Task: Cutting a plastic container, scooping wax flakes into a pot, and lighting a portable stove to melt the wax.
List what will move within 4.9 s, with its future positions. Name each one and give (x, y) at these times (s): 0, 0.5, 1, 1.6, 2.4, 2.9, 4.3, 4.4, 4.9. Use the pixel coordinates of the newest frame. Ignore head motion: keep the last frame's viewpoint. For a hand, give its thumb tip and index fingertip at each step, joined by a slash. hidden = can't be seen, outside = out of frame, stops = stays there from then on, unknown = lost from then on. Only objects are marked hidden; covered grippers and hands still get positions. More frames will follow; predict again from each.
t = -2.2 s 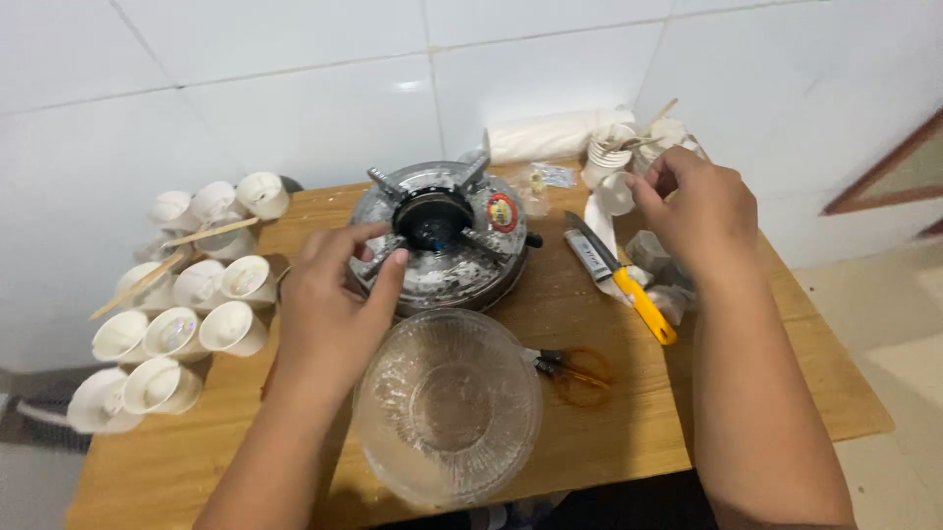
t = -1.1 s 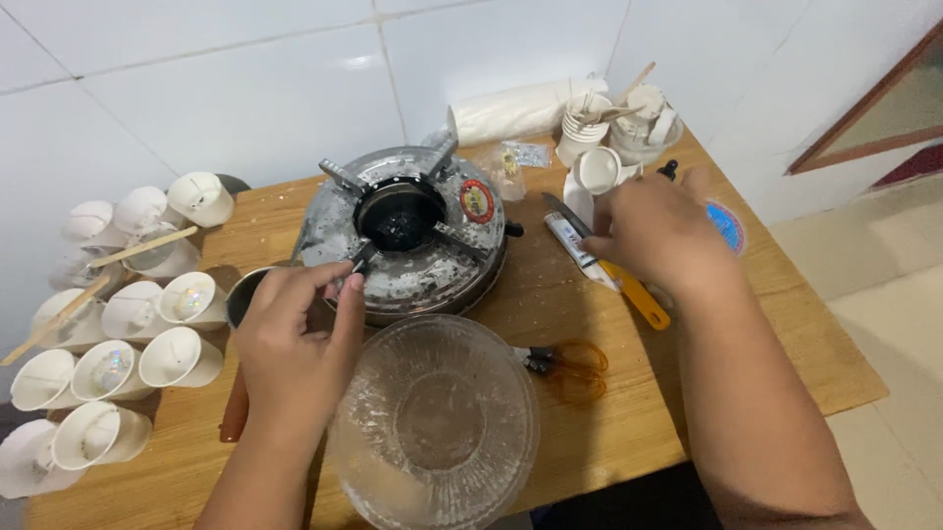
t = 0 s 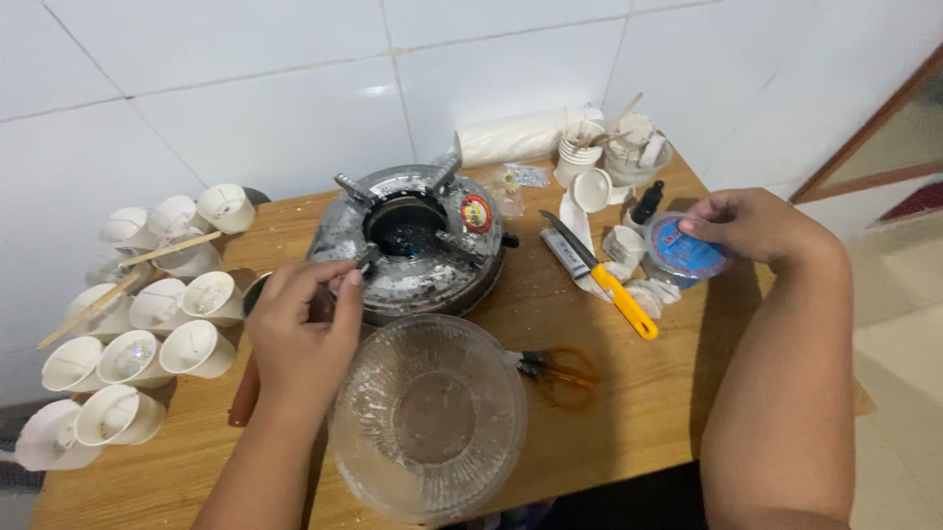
yellow-handled knife: (603, 275) hidden hidden hidden hidden hidden (511, 201) (503, 202) (488, 204)
left hand: (348, 273)/(354, 267) (348, 273)/(320, 251) (356, 282)/(333, 256) (344, 291)/(349, 266) (342, 295)/(360, 295) (342, 295)/(357, 289) (354, 269)/(347, 265) (356, 277)/(342, 269) (362, 274)/(350, 278)
right hand: (683, 226)/(685, 232) (492, 224)/(520, 196) (498, 228)/(494, 237) (499, 226)/(496, 221) (504, 221)/(494, 201) (548, 218)/(552, 216) (560, 208)/(556, 197) (548, 206)/(544, 213) (528, 208)/(534, 203)

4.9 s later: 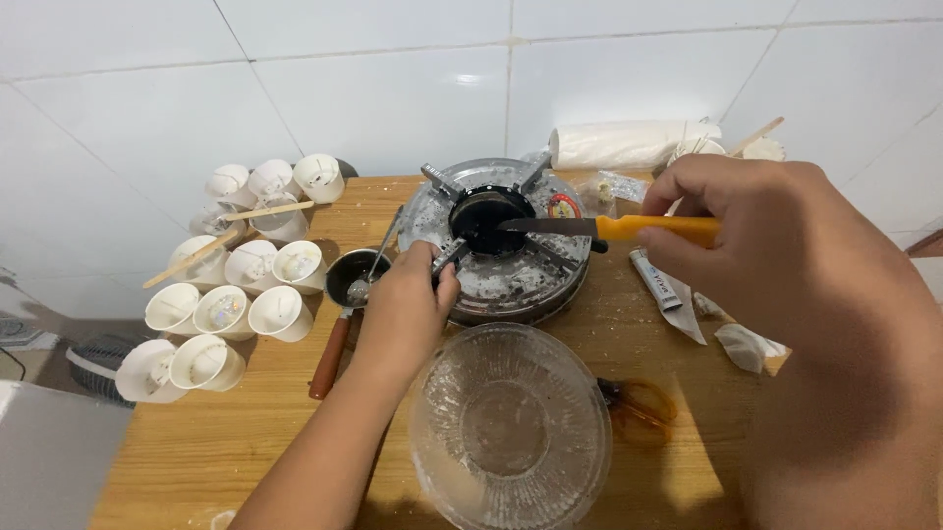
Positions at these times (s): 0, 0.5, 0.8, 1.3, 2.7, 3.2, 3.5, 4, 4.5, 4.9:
round metal stove top with pot supports: (494, 231) (504, 209) (512, 211) (511, 211) (511, 213) (509, 212) (508, 210) (504, 213) (501, 226) (502, 226)
yellow-handled knife: (610, 228) (626, 221) (616, 226) (602, 220) (613, 247) (601, 242) (612, 218) (640, 231) (665, 240) (684, 244)
left hand: (448, 270)/(436, 271) (454, 268)/(445, 250) stops
right hand: (655, 239)/(661, 235) (671, 238)/(675, 226) (648, 235)/(662, 226) (633, 229)/(642, 217) (642, 264)/(635, 254) (629, 260)/(626, 259) (633, 236)/(651, 243) (681, 251)/(676, 239) (719, 265)/(695, 239) (738, 262)/(722, 244)

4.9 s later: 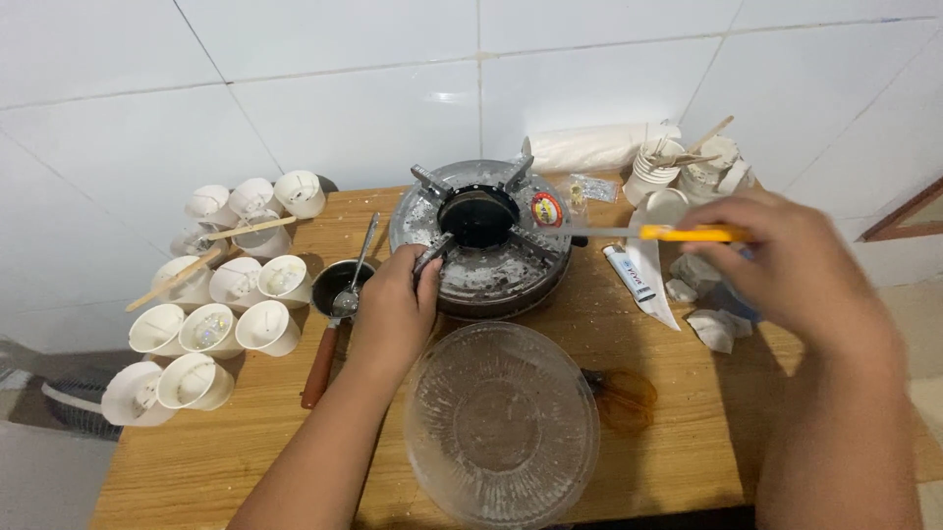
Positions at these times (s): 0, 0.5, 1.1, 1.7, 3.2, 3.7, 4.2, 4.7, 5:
yellow-handled knife: (648, 233) (621, 310) (607, 318) stops
orange-handled scissors: (604, 387) (604, 387) (604, 387) (604, 387) (604, 387) (604, 387) (607, 391) (602, 374) (652, 370)
cut paper cup with a long strip: (651, 250) (651, 250) (651, 250) (649, 250) (474, 305) (441, 290) (431, 270) (434, 268) (430, 262)
left hand: (434, 265)/(429, 260) (438, 275)/(428, 246) (425, 269)/(424, 249) (431, 276)/(435, 260) (457, 286)/(457, 275) (428, 265)/(427, 267) (415, 256)/(412, 265) (413, 256)/(417, 262) (403, 259)/(418, 247)
right hand: (699, 247)/(683, 231) (632, 322)/(638, 313) (733, 307)/(735, 301) (662, 228)/(656, 220) (507, 269)/(498, 243) (612, 318)/(624, 319) (598, 411)/(608, 388) (627, 400)/(635, 383) (698, 397)/(696, 392)

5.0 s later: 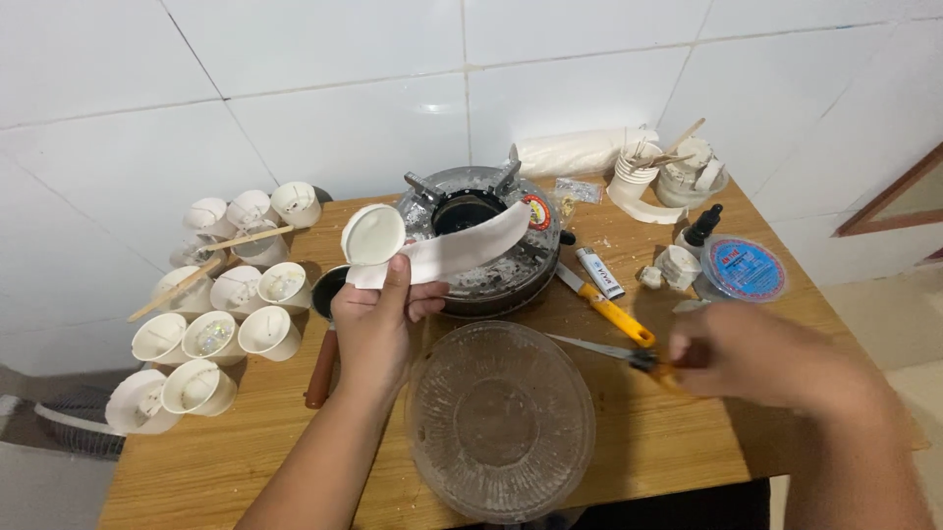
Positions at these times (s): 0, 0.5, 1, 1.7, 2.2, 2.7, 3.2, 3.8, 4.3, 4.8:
orange-handled scissors: (641, 358) (606, 285) (549, 271) (540, 271) (536, 270) (588, 300) (581, 335) (586, 335) (602, 245) (726, 200)
cut paper cup with a long strip: (427, 256) (409, 224) (443, 251) (431, 252) (422, 246) (478, 317) (476, 381) (474, 389) (467, 339) (590, 253)
small white paper piece: hidden hidden hidden hidden hidden hidden hidden hidden (417, 221) (435, 243)
left hand: (400, 258)/(414, 248) (378, 263)/(372, 234) (415, 282)/(411, 259) (390, 264)/(404, 249) (380, 255)/(392, 248) (328, 278)/(416, 234) (480, 345)/(494, 295) (484, 342)/(500, 294) (444, 288)/(404, 231) (436, 277)/(422, 242)
right hand: (684, 381)/(683, 376) (614, 325)/(604, 316) (546, 308)/(546, 310) (540, 303)/(548, 318) (537, 293)/(559, 324) (593, 326)/(613, 341) (597, 358)/(618, 365) (615, 353)/(629, 364) (548, 307)/(553, 280) (629, 214)/(660, 216)

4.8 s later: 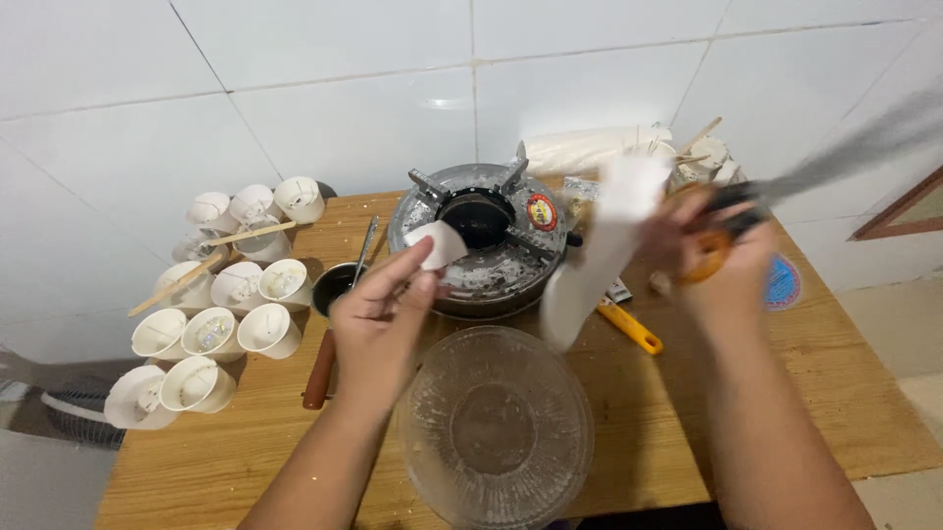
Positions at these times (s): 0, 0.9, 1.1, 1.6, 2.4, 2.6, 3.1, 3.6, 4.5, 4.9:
orange-handled scissors: (741, 206) (625, 263) (620, 257) (633, 253) (631, 235) stops
cut paper cup with a long strip: (597, 258) (634, 209) stops
small white paper piece: (436, 244) (424, 249) (425, 250) (428, 253) (451, 280) (455, 284) (453, 272) (468, 278) (481, 280) (494, 289)
white printed lighter: (617, 290) (617, 290) (617, 290) (617, 290) (617, 290) (593, 266) (605, 279) (566, 289) (558, 283) (557, 295)
left hand: (436, 280)/(423, 244) (432, 276)/(415, 248) (432, 280)/(417, 250) (432, 277)/(421, 249) (439, 284)/(428, 255) (440, 283)/(433, 265) (431, 272)/(429, 264) (446, 283)/(445, 278) (456, 291)/(452, 282) (471, 298)/(469, 288)
right hand: (639, 217)/(671, 220) (627, 279)/(641, 282) (621, 270)/(639, 266) (654, 266)/(662, 269) (613, 295)/(623, 283) (606, 281)/(611, 276) (608, 301)/(614, 283) (573, 269)/(539, 287) (566, 256)/(538, 300) (549, 261)/(556, 308)

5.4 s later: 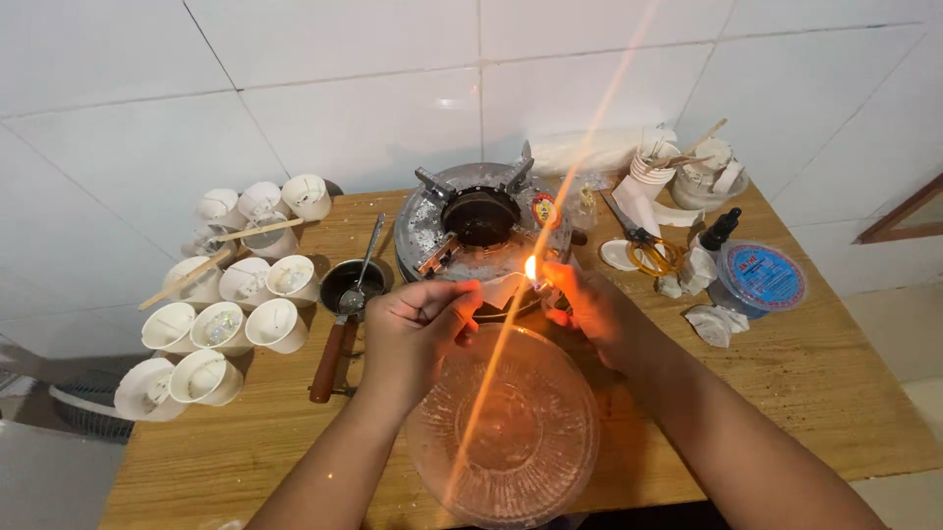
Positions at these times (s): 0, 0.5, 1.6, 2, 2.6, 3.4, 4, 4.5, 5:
small white paper piece: (501, 289) (499, 287) (469, 264) (454, 212) (485, 226) (493, 239) stops
white printed lighter: (550, 294) (548, 296) (622, 244) (643, 230) (642, 231) (623, 235) hidden hidden hidden
left hand: (474, 298)/(474, 289) (471, 296)/(470, 290) (443, 273)/(441, 259) (428, 209)/(426, 171) (467, 217)/(468, 190) (408, 251)/(404, 227) (437, 276)/(423, 249) (426, 271)/(415, 252) (425, 274)/(415, 260)
right hand: (533, 247)/(561, 307) (531, 246)/(553, 306) (672, 189)/(604, 264) (686, 187)/(623, 252) (678, 186)/(623, 252) (634, 217)/(622, 241) (584, 253)/(602, 243) (571, 243)/(565, 223) (598, 291)/(614, 290)

